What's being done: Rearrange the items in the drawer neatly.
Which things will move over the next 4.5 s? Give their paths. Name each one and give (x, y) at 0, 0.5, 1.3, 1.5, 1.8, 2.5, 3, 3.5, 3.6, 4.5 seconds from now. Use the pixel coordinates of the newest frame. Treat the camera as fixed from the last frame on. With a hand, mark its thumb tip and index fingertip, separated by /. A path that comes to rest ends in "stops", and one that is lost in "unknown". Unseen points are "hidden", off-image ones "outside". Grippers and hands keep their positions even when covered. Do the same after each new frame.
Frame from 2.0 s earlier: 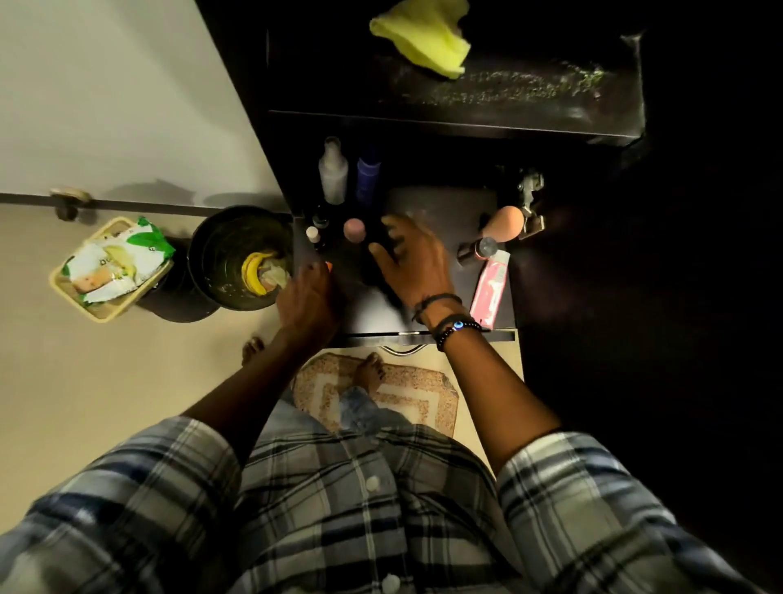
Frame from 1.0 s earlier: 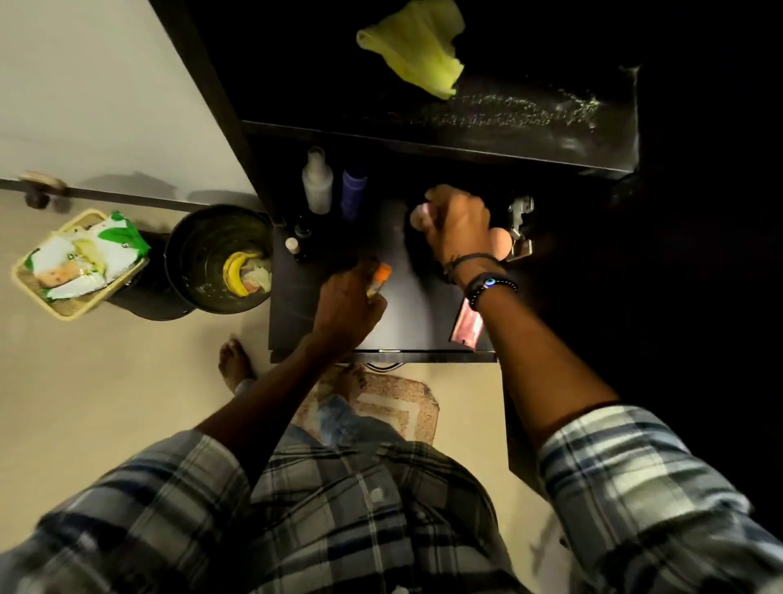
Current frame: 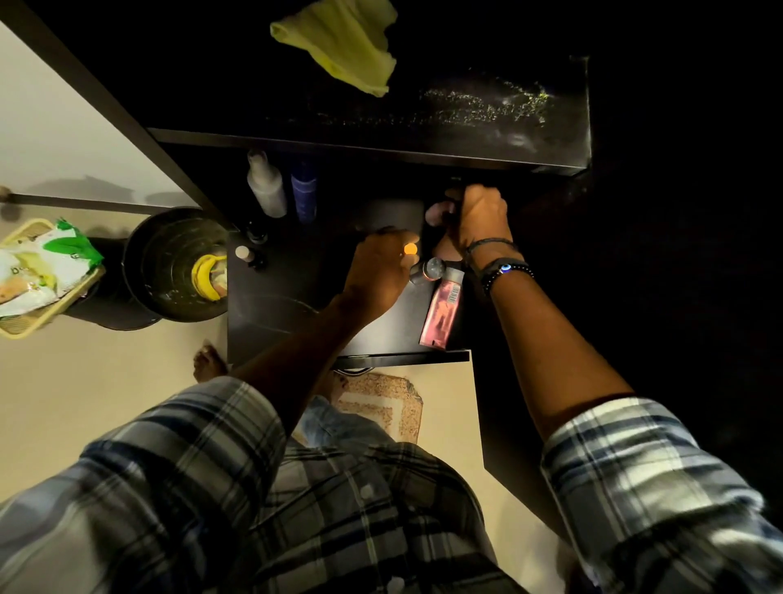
blue bottle: (303, 195) (303, 195) (314, 184) (355, 201) (420, 195) (436, 183) (426, 187) stops
small white-capped bottle: (246, 256) (246, 256) (278, 255) (286, 255) (298, 254) (411, 220) (416, 220) stops
white spray bottle: (267, 186) (267, 186) (267, 186) (267, 186) (267, 186) (267, 186) (267, 186) (267, 186) (265, 184) (408, 185)
small black bottle: (256, 234) (256, 234) (256, 234) (256, 234) (256, 234) (256, 234) (256, 234) (296, 237) (304, 238) (374, 244)
left hand: (411, 250)/(409, 250) (390, 261)/(385, 247) (259, 272)/(253, 242) (252, 266)/(254, 243) (297, 258)/(298, 248) (411, 227)/(413, 223) (395, 219)/(396, 206) (279, 244)/(267, 206) (270, 246)/(266, 220) (384, 271)/(387, 251)
right hand: (454, 213)/(458, 194) (452, 223)/(448, 209) (297, 185)/(315, 161) (364, 176)/(392, 187) (426, 199)/(425, 193) (463, 207)/(467, 198) (460, 180)/(468, 177) (272, 191)/(267, 149) (261, 189)/(251, 145) (431, 216)/(429, 204)

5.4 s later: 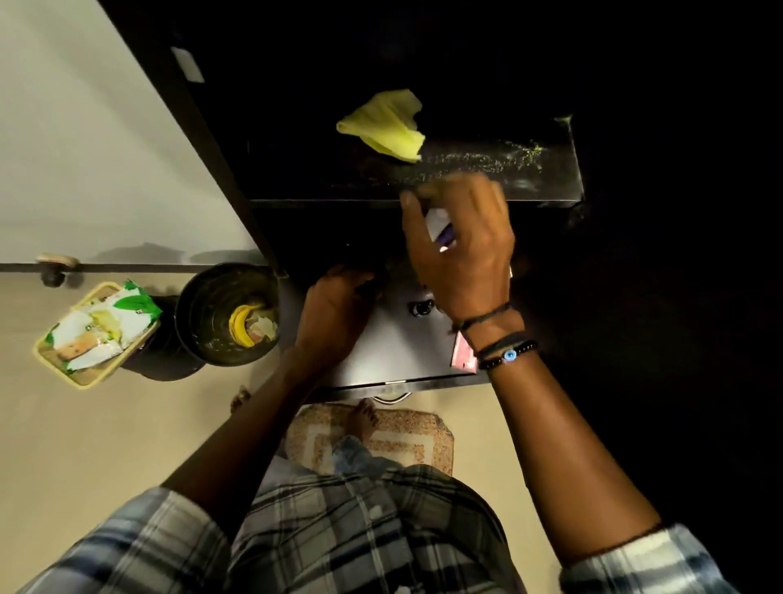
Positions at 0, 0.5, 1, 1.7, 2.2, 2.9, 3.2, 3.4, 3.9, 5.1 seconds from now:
yellow rag: (388, 124) (335, 271) (385, 268) (301, 313) (292, 354) (389, 360) (373, 275) (342, 236) (395, 234) (266, 346)
left hand: (377, 294)/(378, 278) (308, 332)/(309, 312) (294, 341)/(292, 320) (266, 337)/(271, 323) (260, 362)/(267, 337) (269, 354)/(275, 334) (292, 344)/(290, 318) (289, 331)/(292, 301) (281, 335)/(285, 303) (243, 388)/(255, 342)
right hand: (416, 194)/(425, 192) (345, 295)/(342, 277) (378, 295)/(378, 278) (282, 355)/(284, 325) (292, 389)/(286, 365) (375, 369)/(383, 363) (361, 301)/(358, 280) (339, 263)/(342, 238) (378, 254)/(386, 237) (279, 350)/(279, 330)

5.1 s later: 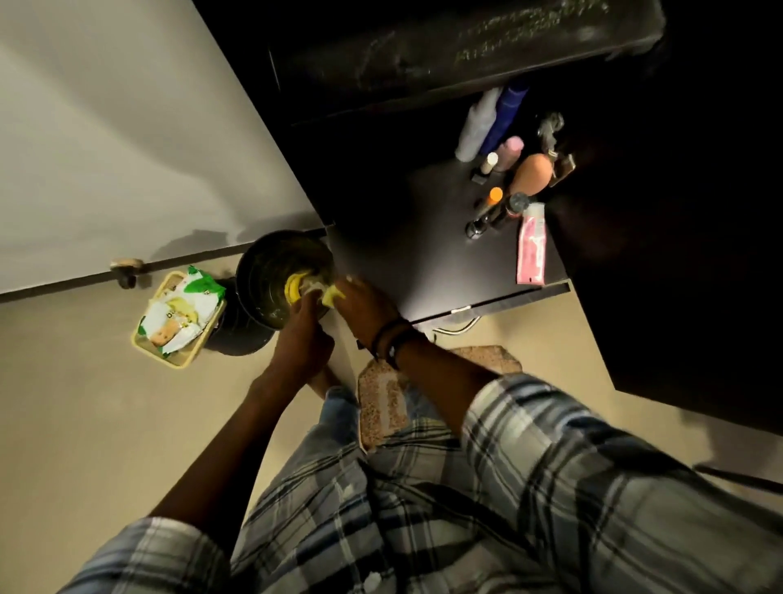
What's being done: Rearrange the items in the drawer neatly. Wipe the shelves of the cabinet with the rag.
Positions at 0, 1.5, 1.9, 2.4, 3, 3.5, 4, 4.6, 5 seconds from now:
yellow rag: (330, 295) outside (343, 24) (324, 42) (509, 21) (449, 22) outside outside (539, 39)
left hand: (320, 335)/(320, 291) (305, 91)/(289, 24) (271, 48)/outside (251, 60)/outside (366, 93)/(347, 47) (355, 88)/outside (312, 85)/outside (313, 106)/(306, 39) (330, 133)/(324, 83)
right hand: (344, 296)/(338, 278) outside (351, 72)/(347, 20) (322, 119)/(297, 68) (500, 114)/(480, 31) (468, 103)/(416, 43) outside (386, 51)/(343, 14) (545, 87)/(534, 47)

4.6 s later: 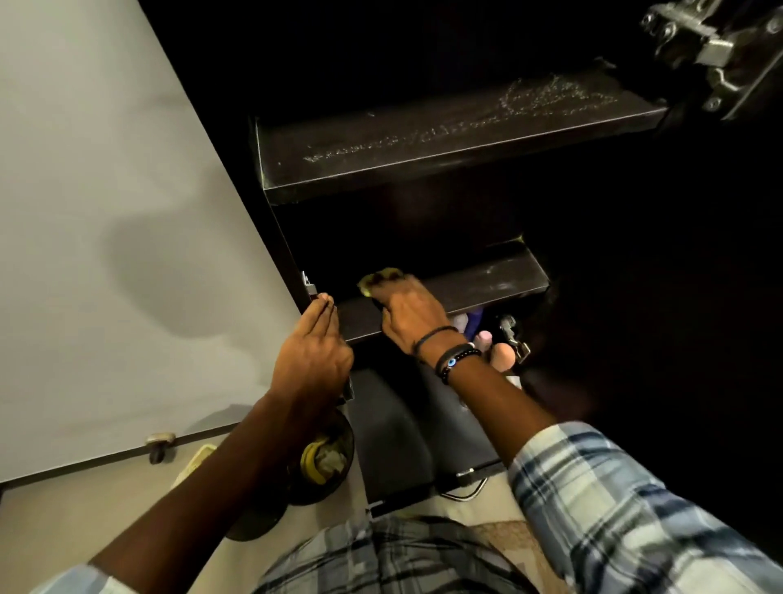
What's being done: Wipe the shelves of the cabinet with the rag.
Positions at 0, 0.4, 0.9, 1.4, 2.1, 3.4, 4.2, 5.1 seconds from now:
yellow rag: (379, 280) (477, 290) (502, 226) (551, 96) (534, 68) (436, 130) (364, 103) (515, 74)
left hand: (349, 344)/(347, 310) (357, 355)/(354, 327) (349, 363)/(377, 314) (263, 282)/(312, 154) (198, 225)/(263, 115) (392, 77)/(397, 35) (265, 72)/(304, 14) (352, 156)/(383, 67)
right hand: (388, 306)/(365, 286) (486, 314)/(475, 293) (380, 353)/(366, 345) (578, 105)/(559, 85) (535, 91)/(532, 97) (434, 169)/(422, 143) (401, 131)/(364, 103) (531, 95)/(518, 92)

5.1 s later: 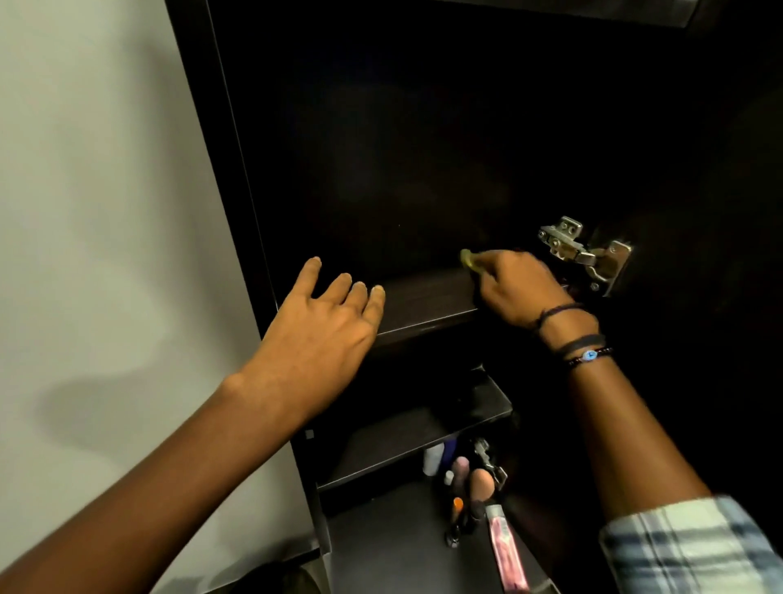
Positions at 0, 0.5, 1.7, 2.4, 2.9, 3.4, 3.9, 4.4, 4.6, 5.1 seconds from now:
yellow rag: (469, 260) hidden outside outside outside outside outside outside outside outside
left hand: (362, 327)/(385, 269) (352, 317)/(379, 260) outside outside outside outside outside outside outside outside
right hand: (482, 274)/(472, 269) (388, 305)/(365, 298) outside outside outside outside outside outside outside outside

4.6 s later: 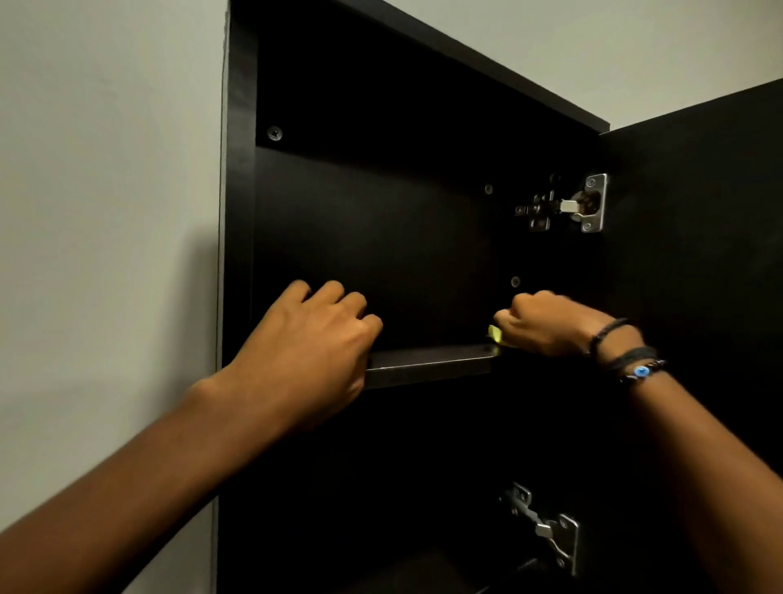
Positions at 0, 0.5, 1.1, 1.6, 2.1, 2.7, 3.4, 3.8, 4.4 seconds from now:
yellow rag: (495, 333) (461, 335) (468, 335) (333, 351) (511, 348) (523, 587) (506, 580) outside outside
left hand: (380, 344)/(389, 315) (245, 323)/(249, 318) (261, 348)/(259, 338) (280, 376)/(287, 325) (292, 427)/(308, 352) outside/(358, 540) outside/(342, 570) outside outside
right hand: (493, 316)/(511, 342) (457, 323)/(476, 355) (467, 342)/(459, 352) (322, 409)/(310, 363) (505, 376)/(514, 343) outside/(516, 570) (503, 589)/(505, 561) outside outside

